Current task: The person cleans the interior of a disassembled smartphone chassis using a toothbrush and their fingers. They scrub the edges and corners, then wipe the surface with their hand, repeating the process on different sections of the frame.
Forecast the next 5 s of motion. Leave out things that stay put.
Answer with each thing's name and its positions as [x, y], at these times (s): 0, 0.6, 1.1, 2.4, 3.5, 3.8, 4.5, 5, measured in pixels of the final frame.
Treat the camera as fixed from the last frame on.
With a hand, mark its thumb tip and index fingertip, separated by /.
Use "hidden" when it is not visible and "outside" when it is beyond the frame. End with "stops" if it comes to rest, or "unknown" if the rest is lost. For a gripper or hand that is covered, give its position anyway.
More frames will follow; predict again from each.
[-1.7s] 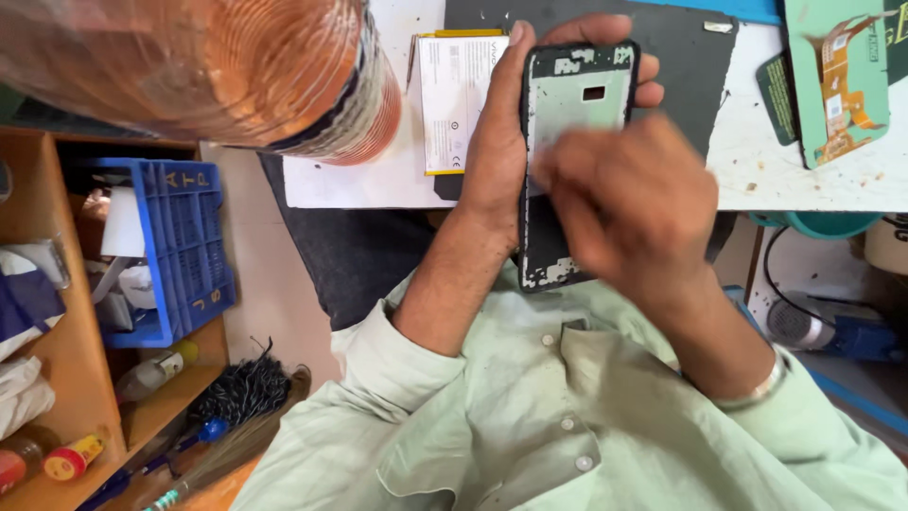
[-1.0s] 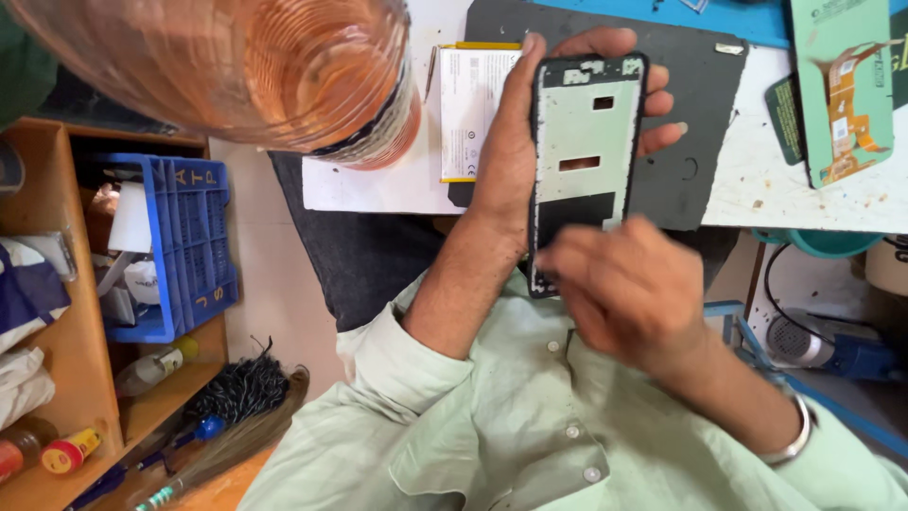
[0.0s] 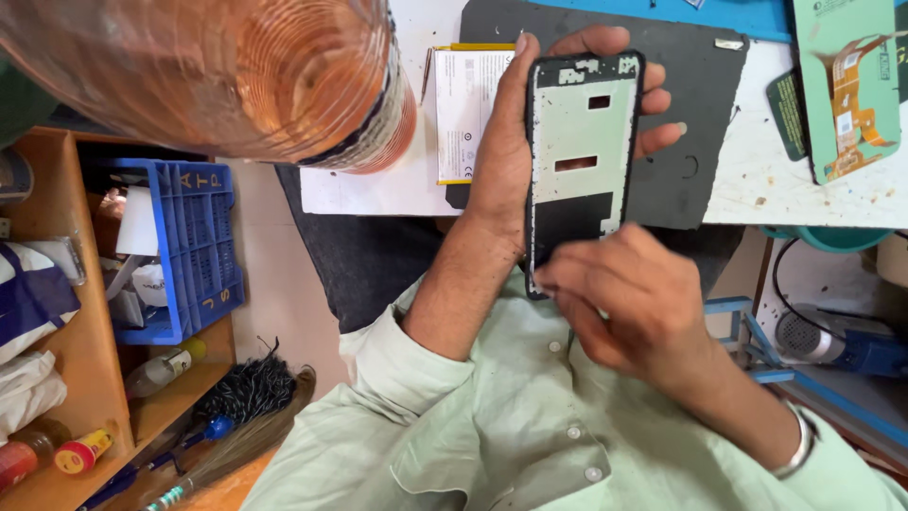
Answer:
black and silver smartphone chassis: [580, 173] [561, 171] [554, 172] [561, 195] [581, 185] [578, 187] outside hidden
small metal scraper blade: hidden hidden hidden hidden [637, 102] [689, 79] [845, 9] [845, 9]
left hand: [521, 43]/[606, 62] [522, 45]/[606, 35] [520, 40]/[607, 35] [531, 53]/[620, 35] [515, 75]/[601, 56] [445, 75]/[589, 9] unknown
right hand: [561, 283]/[550, 268] [551, 156]/[559, 142] [551, 156]/[557, 143] [552, 72]/[572, 68] [596, 150]/[621, 132] [696, 204]/[724, 179] [760, 94]/[767, 64] [782, 92]/[812, 46]

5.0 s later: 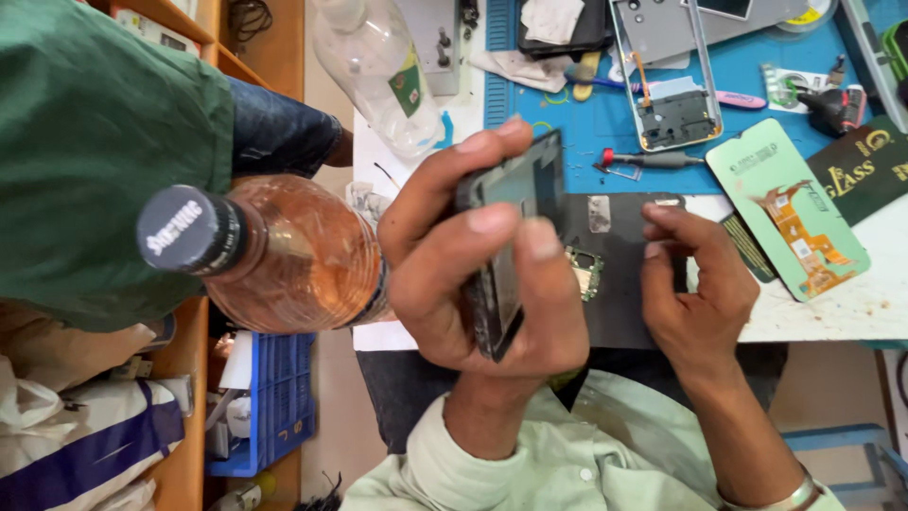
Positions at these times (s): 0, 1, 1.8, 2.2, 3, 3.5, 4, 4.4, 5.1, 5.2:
black and silver smartphone chassis: [508, 244] [526, 308] [527, 317] [558, 274] [506, 261] [517, 260] [528, 258] [555, 253] [636, 360] [630, 357]
blue and pink toothbrush: [678, 92] [679, 83] [632, 231] [596, 343] [616, 330] [649, 320] [717, 308] [799, 289] [608, 238] [614, 230]
left hand: [527, 239]/[484, 210] [475, 406]/[446, 270] [351, 312]/[484, 200] [447, 260]/[498, 169] [367, 291]/[449, 195] [414, 315]/[445, 235] [407, 327]/[413, 239] [418, 305]/[416, 219] [521, 252]/[637, 243] [539, 251]/[613, 235]
right hand: [658, 239]/[659, 212] [730, 99]/[741, 82] [709, 194]/[719, 176] [632, 397]/[641, 355] [634, 370]/[640, 339] [659, 359]/[668, 327] [728, 352]/[738, 324] [767, 332]/[744, 307] [633, 284]/[634, 276] [635, 274]/[645, 242]

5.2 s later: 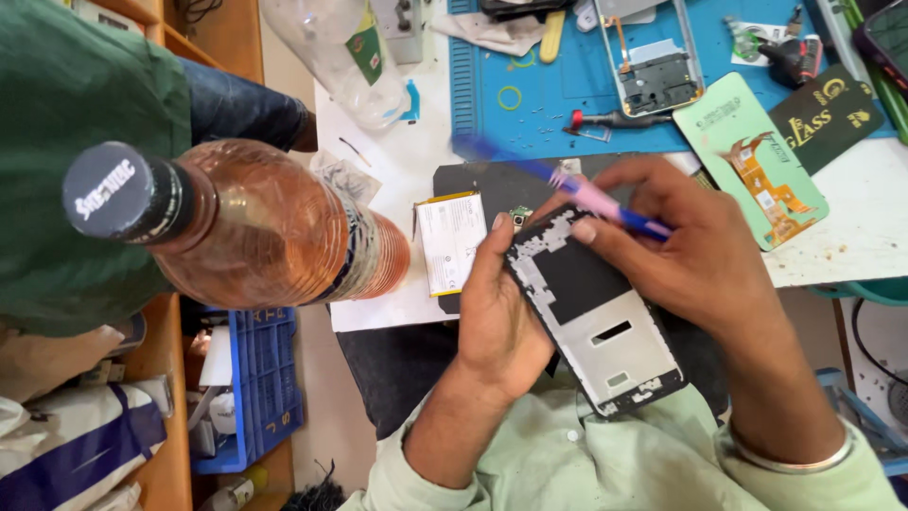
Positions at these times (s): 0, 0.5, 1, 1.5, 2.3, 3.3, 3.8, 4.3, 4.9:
black and silver smartphone chassis: [596, 312] [533, 272] [526, 262] [515, 212] [546, 249] [525, 316] [500, 356] [508, 347] [504, 331]
blue and pink toothbrush: [570, 185] [590, 239] [527, 330] [679, 361] [603, 265] [681, 155] [588, 129] [599, 146] [599, 146]
small metal scraper blade: [570, 166] [570, 166] [570, 166] [570, 166] [570, 166] [570, 166] [570, 166] [546, 187] hidden
left hand: [497, 214]/[573, 192] [442, 241]/[509, 182] [395, 233]/[487, 177] [382, 203]/[456, 149] [394, 219]/[520, 163] [397, 246]/[527, 205] [375, 282]/[490, 237] [386, 270]/[499, 238] [388, 264]/[490, 235]
right hand: [594, 228]/[603, 195] [615, 285]/[607, 240] [578, 370]/[549, 330] [692, 387]/[698, 361] [633, 307]/[633, 278] [690, 207]/[705, 162] [594, 174]/[594, 146] [550, 193]/[567, 185] [610, 240]/[606, 215]

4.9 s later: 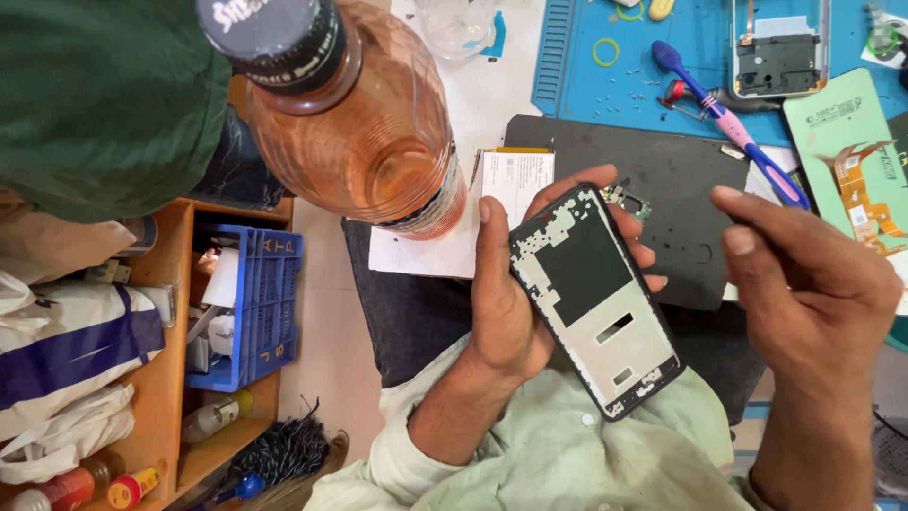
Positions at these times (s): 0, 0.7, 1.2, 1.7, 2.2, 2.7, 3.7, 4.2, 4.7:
black and silver smartphone chassis: [594, 301] [660, 263] [641, 353] [645, 301] [603, 313] [604, 312] [690, 300] [649, 269] [672, 281]
small metal scraper blade: hidden hidden hidden [727, 231] [670, 272] [662, 265] [782, 149] [777, 155] [770, 161]
left hand: [479, 200]/[599, 192] [470, 230]/[577, 177] [648, 233]/[729, 257] [556, 227]/[642, 196] [533, 316]/[610, 219] [537, 319]/[612, 223] [557, 237]/[690, 225] [594, 239]/[657, 199] [631, 246]/[689, 204]
right hand: [740, 226]/[741, 197] [809, 282]/[765, 291] [702, 285]/[722, 288] [693, 260]/[761, 195] [643, 274]/[690, 295] [637, 263]/[684, 289] [763, 157]/[775, 154] [707, 213]/[727, 205] [742, 162]/[760, 154]

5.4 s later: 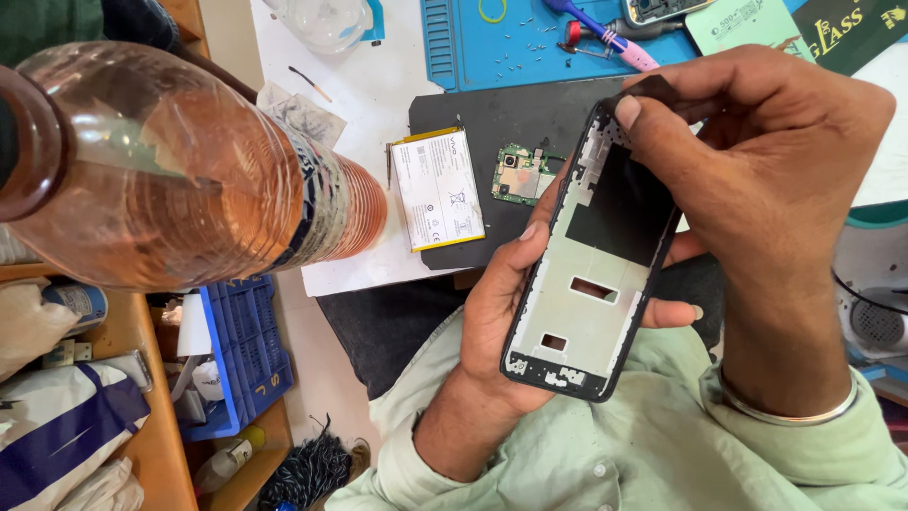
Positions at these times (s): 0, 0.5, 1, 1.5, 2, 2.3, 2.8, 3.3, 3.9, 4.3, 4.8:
black and silver smartphone chassis: [599, 253] [598, 251] [588, 251] [588, 256] [580, 262] [572, 261] [580, 263] [594, 259] [574, 260] [574, 255] [587, 253]
small metal scraper blade: [645, 91] [644, 90] [628, 106] [630, 127] [634, 131] [636, 133] [639, 138] [655, 110] [652, 113] stops
left hand: [538, 227]/[587, 180] [533, 230]/[584, 171] [531, 232]/[578, 174] [535, 239]/[579, 181] [532, 245]/[577, 169] [524, 239]/[574, 165] [537, 242]/[582, 180] [539, 241]/[588, 178] [532, 239]/[577, 182] [527, 237]/[572, 168] [536, 234]/[580, 178]
right hand: [636, 90]/[653, 83] [635, 92]/[651, 85] [623, 108]/[634, 100] [625, 125]/[632, 120] [612, 156]/[618, 144] [609, 155]/[617, 147] [629, 134]/[647, 122] [642, 110]/[657, 113] [625, 143]/[634, 142] [607, 167]/[607, 159] [637, 121]/[651, 111]

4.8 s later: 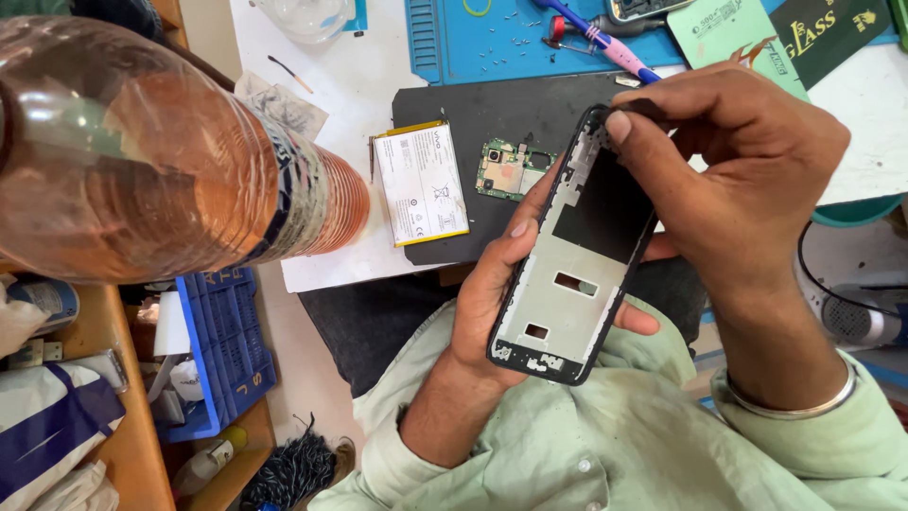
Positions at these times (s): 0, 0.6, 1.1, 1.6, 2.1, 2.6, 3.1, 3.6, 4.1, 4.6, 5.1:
black and silver smartphone chassis: [577, 247] [583, 246] [578, 249] [577, 245] [566, 272] [557, 262] [560, 244] [557, 232] stops
small metal scraper blade: [637, 109] [634, 102] [627, 117] [633, 110] [604, 149] hidden hidden hidden [584, 109] stops
left hand: [526, 228]/[570, 171] [527, 228]/[570, 172] [530, 229]/[574, 172] [529, 230]/[573, 170] [513, 246]/[565, 183] [507, 232]/[545, 175] [515, 212]/[548, 161] [516, 205]/[550, 153] [513, 202]/[549, 159] [520, 202]/[549, 169] [523, 196]/[551, 163]
right hand: [627, 114]/[641, 103] [626, 108]/[643, 103] [615, 124]/[632, 116] [620, 114]/[633, 108] [584, 164]/[592, 147] [590, 161]/[603, 151] [593, 154]/[601, 140] [566, 159]/[569, 130] [576, 124]/[578, 110] stops

